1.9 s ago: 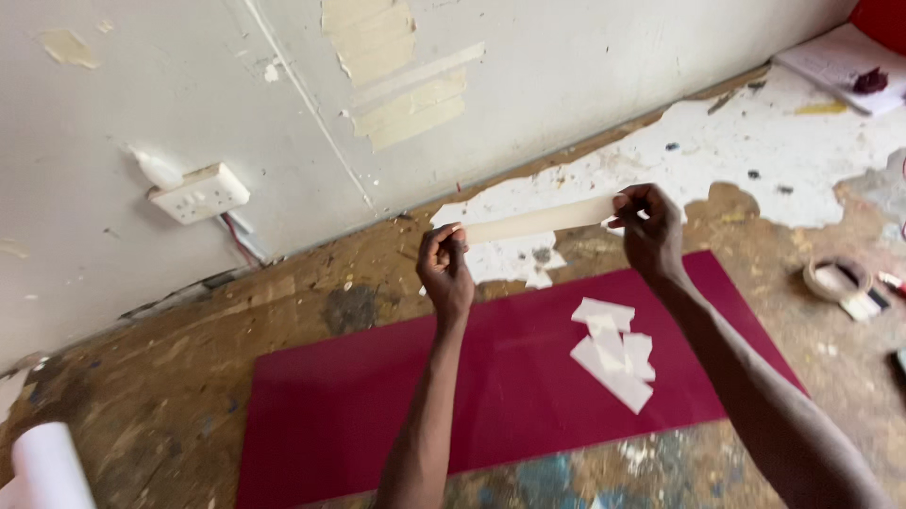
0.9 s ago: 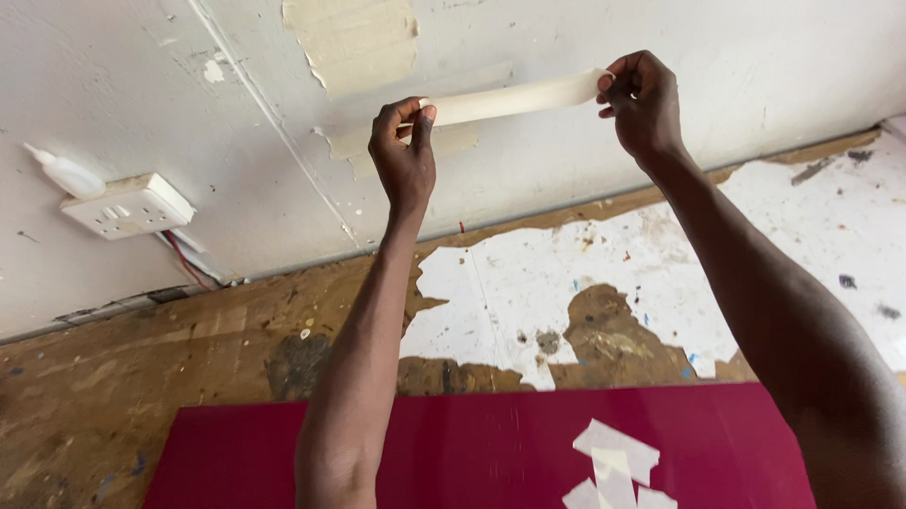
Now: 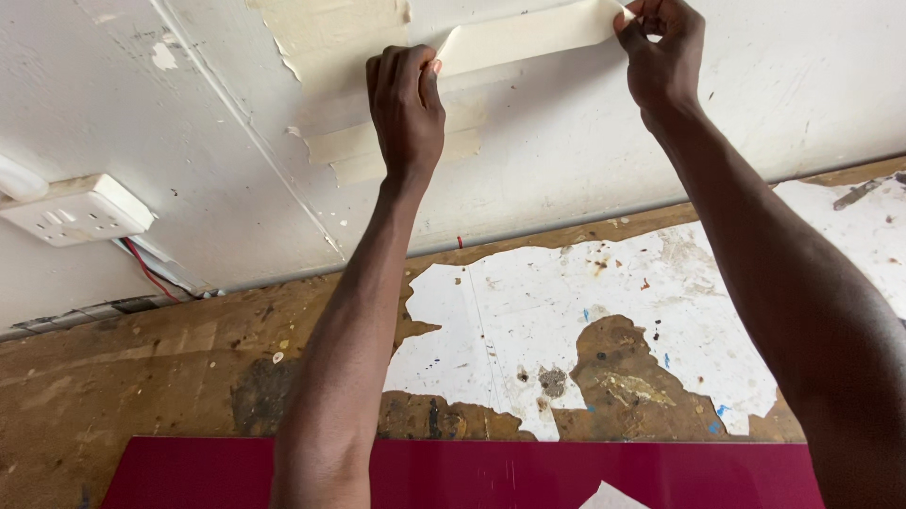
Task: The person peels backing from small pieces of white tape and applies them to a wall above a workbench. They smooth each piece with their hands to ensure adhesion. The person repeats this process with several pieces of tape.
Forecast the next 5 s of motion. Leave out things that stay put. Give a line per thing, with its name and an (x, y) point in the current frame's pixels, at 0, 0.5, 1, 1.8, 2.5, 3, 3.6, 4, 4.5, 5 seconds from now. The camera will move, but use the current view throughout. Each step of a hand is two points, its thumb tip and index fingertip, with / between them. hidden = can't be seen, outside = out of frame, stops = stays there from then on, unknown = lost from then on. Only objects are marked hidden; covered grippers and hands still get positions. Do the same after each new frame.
left hand: (428, 64)/(434, 69) (428, 64)/(422, 62) (427, 64)/(423, 64) (427, 62)/(410, 49) (492, 110)/(497, 115) (455, 121)/(472, 60) (451, 136)/(438, 75) (473, 133)/(477, 69) (428, 119)/(456, 49) (448, 127)/(468, 47)
right hand: (618, 17)/(623, 21) (611, 18)/(615, 21) (614, 21)/(617, 23) (614, 15)/(619, 23) (610, 16)/(661, 3) (508, 115)/(485, 55) (565, 102)/(594, 21) (498, 142)/(480, 62) (632, 91)/(596, 28) (631, 116)/(600, 42)

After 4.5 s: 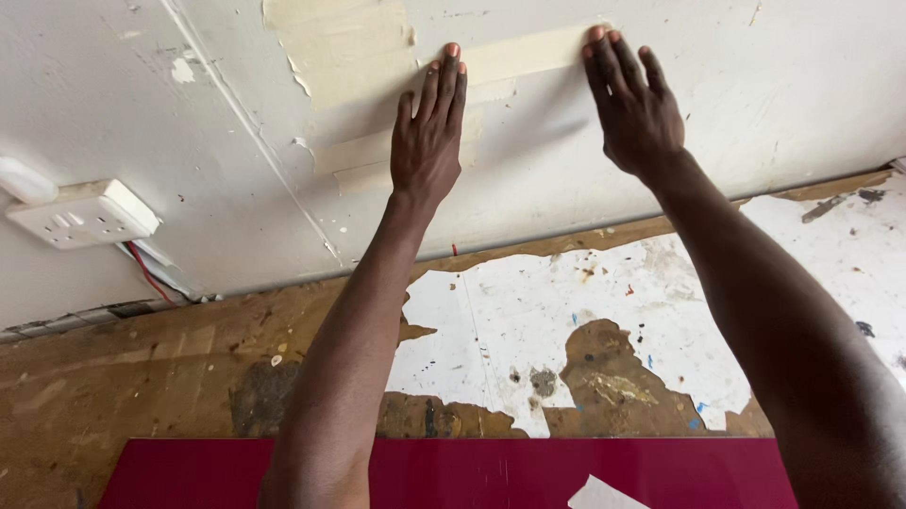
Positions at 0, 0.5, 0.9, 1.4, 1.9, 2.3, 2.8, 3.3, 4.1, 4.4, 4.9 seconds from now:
left hand: (432, 128)/(460, 65) (451, 136)/(471, 64) (453, 139)/(472, 64) (453, 139)/(471, 69) (460, 142)/(487, 77) (499, 348)/(534, 322) outside outside outside outside outside
right hand: (619, 106)/(586, 49) (618, 129)/(590, 61) (629, 108)/(599, 35) (577, 141)/(562, 59) (561, 177)/(558, 93) (520, 402)/(518, 357) outside outside outside outside outside

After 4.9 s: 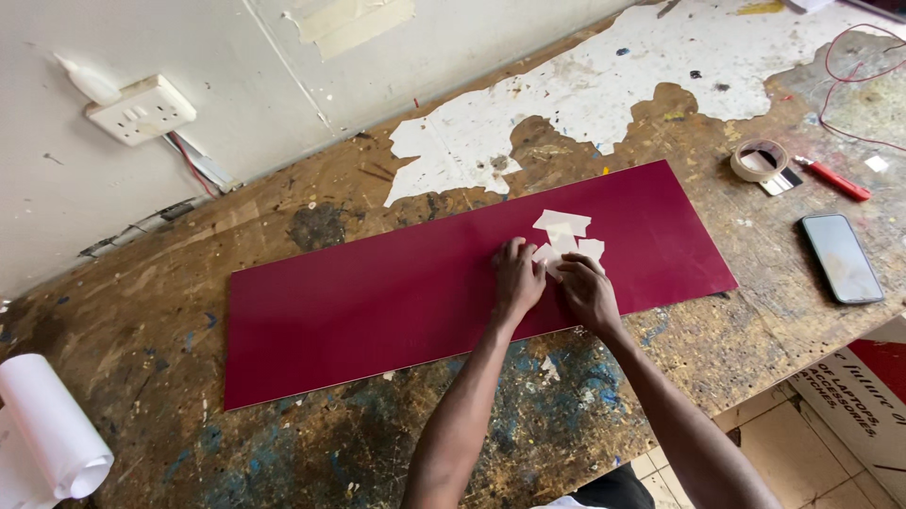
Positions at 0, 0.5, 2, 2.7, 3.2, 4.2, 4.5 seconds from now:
left hand: (543, 263)/(534, 248) (552, 245)/(539, 240) (537, 251)/(534, 246) (537, 248)/(533, 242) (536, 248)/(533, 243) (539, 249)/(535, 242) (554, 235)/(543, 224)
right hand: (558, 280)/(557, 270) (555, 226)/(547, 218) (555, 223)/(547, 219) (552, 218)/(548, 218) (557, 222)/(550, 214) (598, 219)/(591, 216) (594, 234)/(581, 230)

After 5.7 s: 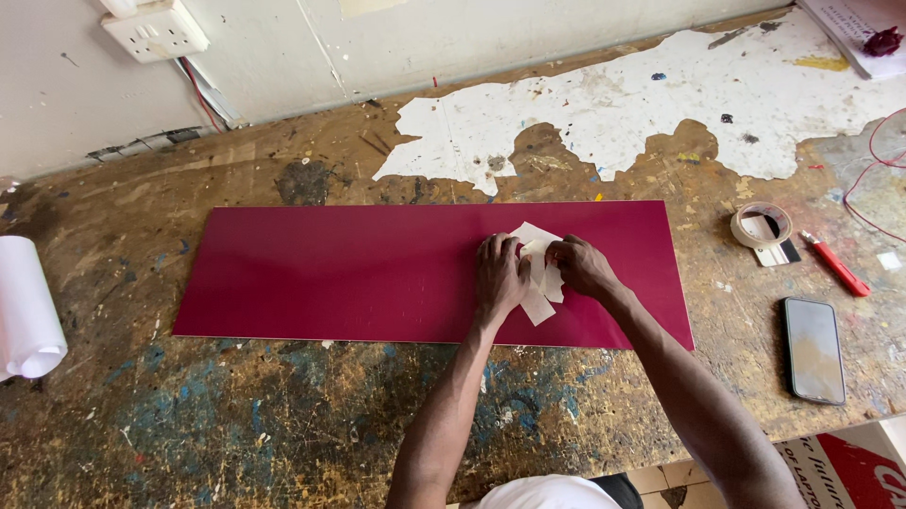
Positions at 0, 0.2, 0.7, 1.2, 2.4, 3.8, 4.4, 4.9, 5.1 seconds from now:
right hand: (560, 263)/(550, 260) (566, 265)/(551, 255) (557, 262)/(551, 257) (565, 264)/(558, 254) (559, 270)/(555, 268) (557, 280)/(550, 261) (561, 274)/(553, 267) (565, 280)/(560, 278) (563, 281)/(559, 280)

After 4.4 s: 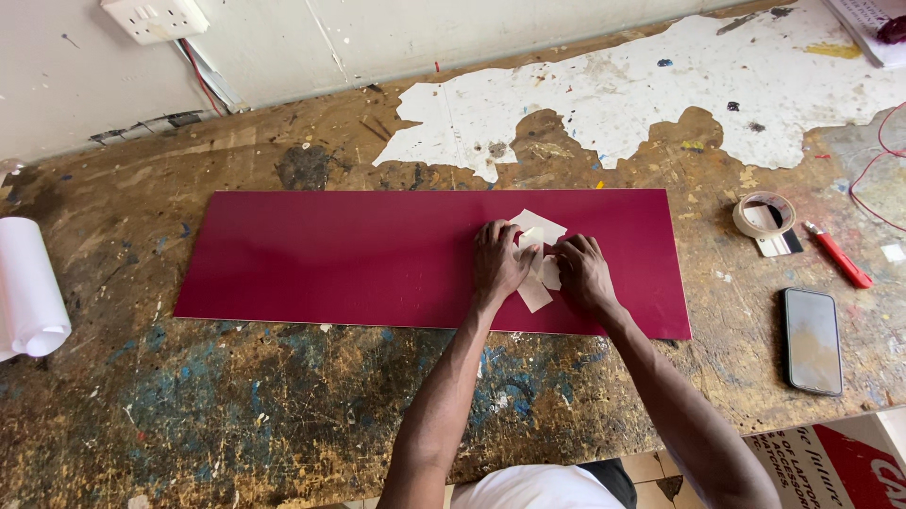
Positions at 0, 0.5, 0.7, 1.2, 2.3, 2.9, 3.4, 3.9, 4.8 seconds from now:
small torn piece of masking tape: (552, 273) (551, 275) (551, 276) (550, 279) (556, 279) (558, 281) (559, 284) (560, 288) (567, 295)
right hand: (560, 260)/(552, 253) (564, 267)/(558, 265) (562, 268)/(557, 267) (559, 273)/(560, 272) (564, 284)/(568, 285) (567, 287)/(571, 288) (570, 292)/(576, 295) (576, 298)/(577, 299) (580, 306)/(585, 308)

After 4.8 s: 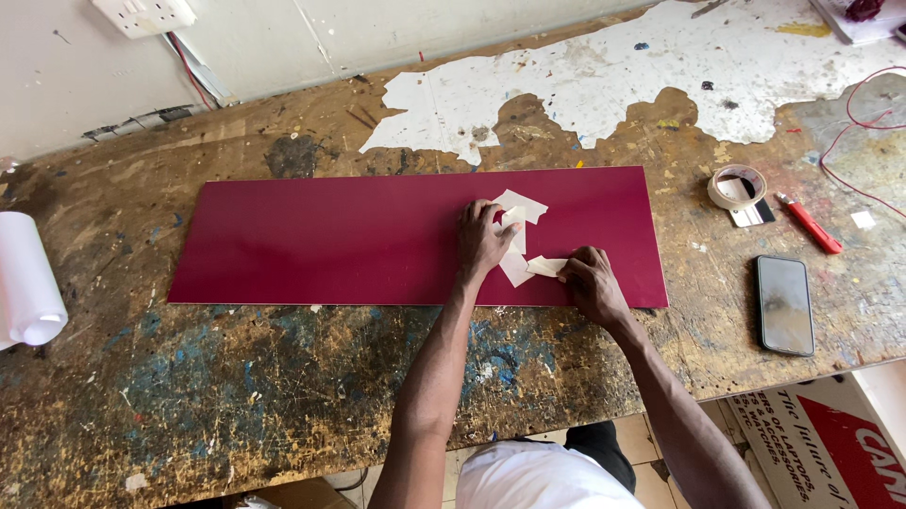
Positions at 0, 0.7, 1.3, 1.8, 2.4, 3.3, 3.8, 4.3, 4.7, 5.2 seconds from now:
small torn piece of masking tape: (546, 266) (550, 269) (552, 270) (553, 267) (575, 268) (579, 263) stops
left hand: (522, 225)/(501, 210) (521, 225)/(501, 210) (522, 224)/(502, 209) (521, 225)/(502, 209) (521, 224)/(503, 210) (578, 264)/(574, 242) (566, 264)/(572, 241) (562, 265)/(566, 245) (571, 258)/(572, 258) (558, 265)/(572, 254)
right hand: (559, 276)/(564, 278) (565, 280)/(568, 280) (567, 278)/(568, 277) (570, 277)/(571, 272) (584, 268)/(585, 266) (581, 270)/(590, 269) (585, 264)/(597, 255) (584, 262)/(587, 260) stops

